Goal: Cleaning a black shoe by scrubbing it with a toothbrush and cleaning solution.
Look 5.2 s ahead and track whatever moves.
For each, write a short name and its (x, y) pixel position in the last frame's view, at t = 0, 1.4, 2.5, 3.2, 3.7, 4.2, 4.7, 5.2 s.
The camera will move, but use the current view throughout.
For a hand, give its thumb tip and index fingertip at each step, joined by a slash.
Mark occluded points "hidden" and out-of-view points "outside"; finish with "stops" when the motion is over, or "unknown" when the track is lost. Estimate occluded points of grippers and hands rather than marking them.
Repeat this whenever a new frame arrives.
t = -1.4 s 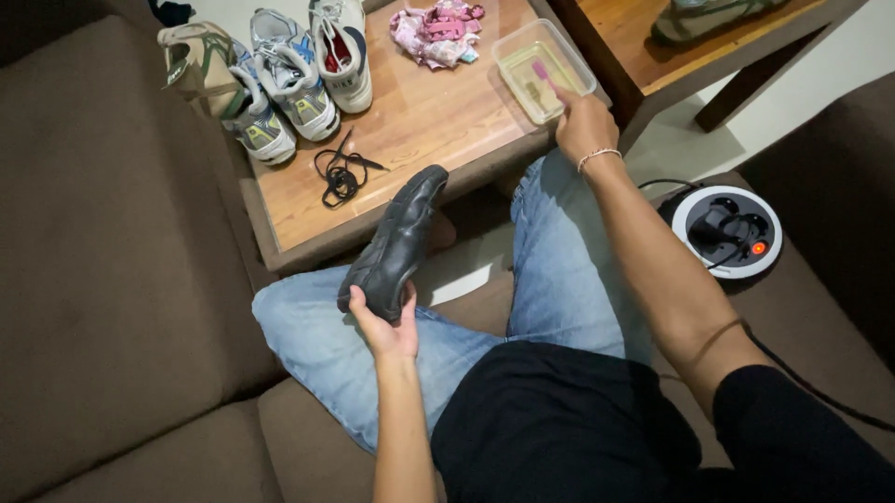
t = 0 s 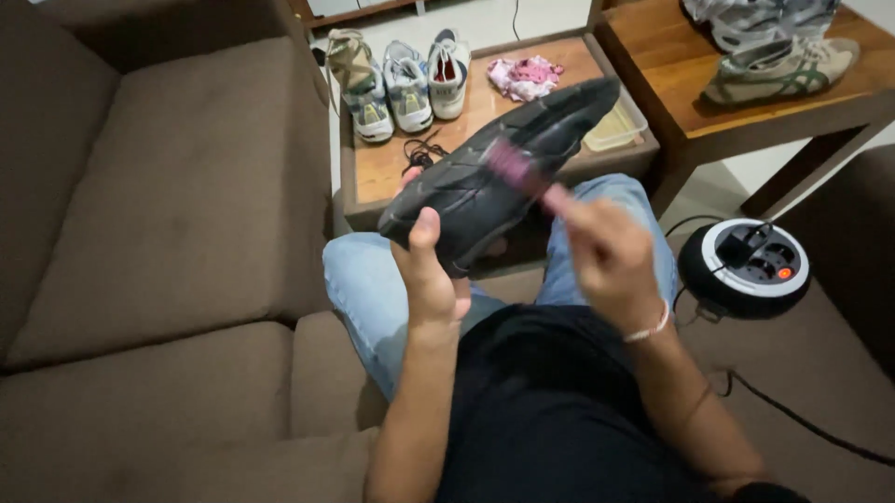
pink toothbrush: (543, 189) (540, 228) (588, 182) (569, 217) (544, 238) (532, 248) (547, 228) (579, 199)
left hand: (429, 207)/(412, 168) (397, 218)/(406, 166) (394, 222)/(404, 163) (388, 221)/(409, 165) (406, 223)/(408, 167) (418, 225)/(400, 168) (424, 230)/(402, 166) (382, 218)/(418, 178)
right hand: (572, 216)/(549, 189) (585, 240)/(558, 218) (603, 221)/(585, 203) (607, 217)/(596, 216) (575, 242)/(558, 228) (570, 259)/(546, 243) (571, 254)/(551, 235) (589, 233)/(574, 217)

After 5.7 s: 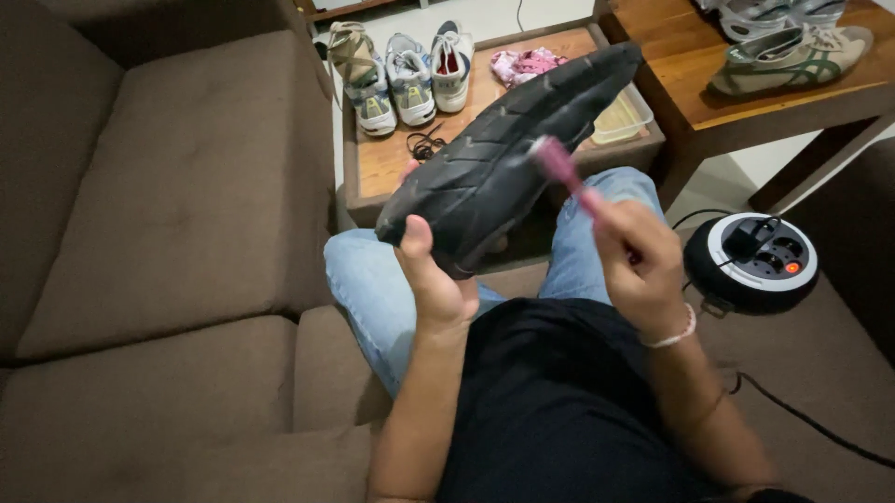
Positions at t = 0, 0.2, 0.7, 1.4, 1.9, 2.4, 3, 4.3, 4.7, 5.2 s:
pink toothbrush: (575, 184) (568, 184) (562, 197) (544, 227) (539, 237) (534, 243) (578, 192) (527, 220) (544, 209) (562, 197)
left hand: (405, 212)/(410, 161) (435, 224)/(412, 161) (438, 231)/(410, 162) (466, 253)/(413, 162) (441, 233)/(409, 162) (418, 222)/(405, 162) (360, 219)/(416, 172) (393, 216)/(401, 168) (387, 216)/(404, 169) (371, 211)/(409, 166)
right hand: (587, 230)/(568, 213) (592, 225)/(573, 198) (590, 227)/(569, 198) (576, 241)/(557, 216) (571, 246)/(548, 225) (568, 255)/(543, 230) (608, 230)/(591, 197) (569, 247)/(539, 218) (575, 243)/(549, 217) (580, 237)/(559, 212)

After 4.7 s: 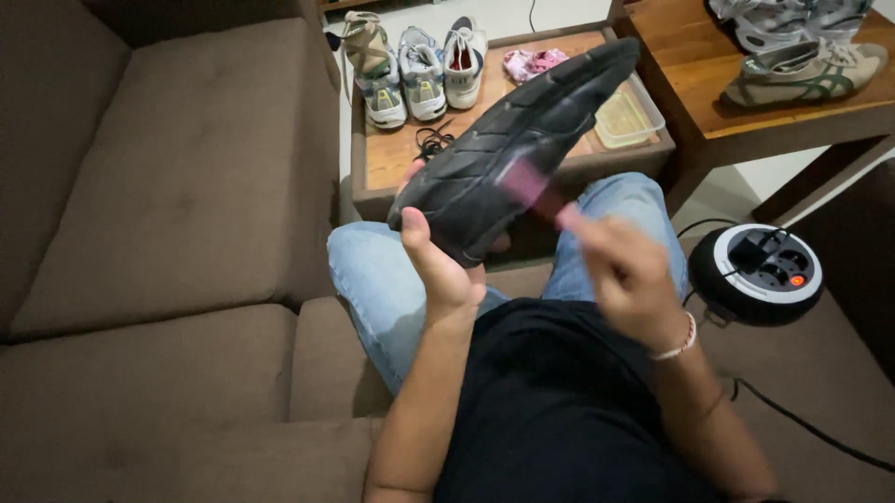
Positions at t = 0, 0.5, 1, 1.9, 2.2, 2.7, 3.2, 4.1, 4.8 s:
pink toothbrush: (555, 208) (573, 197) (637, 142) (553, 222) (526, 245) (540, 243) (566, 229) (598, 177) (575, 194)
left hand: (397, 208)/(415, 161) (380, 202)/(420, 159) (378, 203)/(428, 164) (388, 199)/(440, 174) (398, 203)/(429, 165) (406, 210)/(416, 162) (403, 212)/(417, 160) (397, 212)/(422, 161) (394, 213)/(419, 161)
right hand: (583, 243)/(560, 216) (588, 238)/(570, 212) (634, 194)/(620, 168) (589, 226)/(571, 217) (570, 251)/(546, 234) (584, 250)/(563, 239) (604, 233)/(589, 233) (606, 226)/(587, 218) (602, 227)/(584, 201)

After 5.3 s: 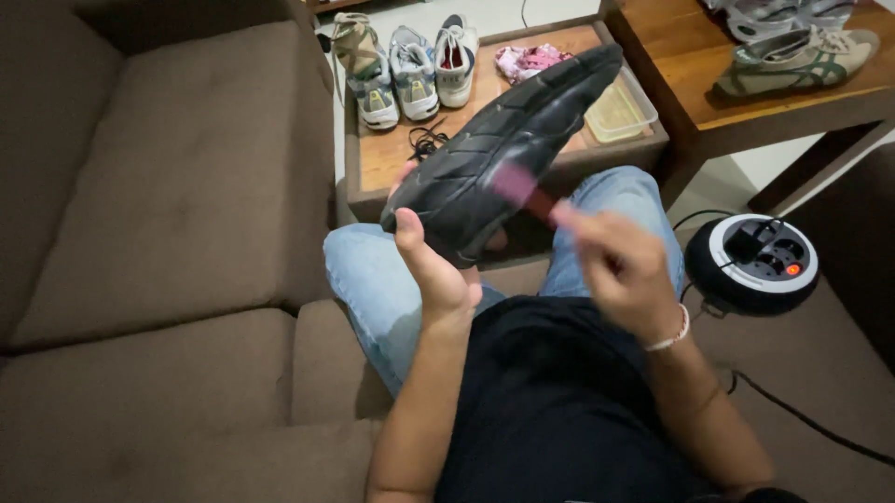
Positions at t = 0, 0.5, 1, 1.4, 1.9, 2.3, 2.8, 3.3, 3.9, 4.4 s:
pink toothbrush: (547, 207) (537, 230) (554, 231) (591, 172) (589, 170) (543, 238) (546, 233) (557, 226) (587, 177) (557, 213)
left hand: (394, 211)/(406, 163) (389, 211)/(407, 163) (384, 212)/(412, 163) (409, 217)/(408, 165) (416, 217)/(409, 162) (409, 215)/(413, 161) (386, 210)/(418, 160) stops
right hand: (581, 230)/(556, 203) (579, 236)/(553, 213) (588, 229)/(573, 221) (600, 221)/(585, 209) (600, 220)/(578, 205) (587, 244)/(563, 228) (583, 233)/(570, 229) (592, 222)/(581, 224) (606, 214)/(596, 185) (591, 215)/(577, 204)

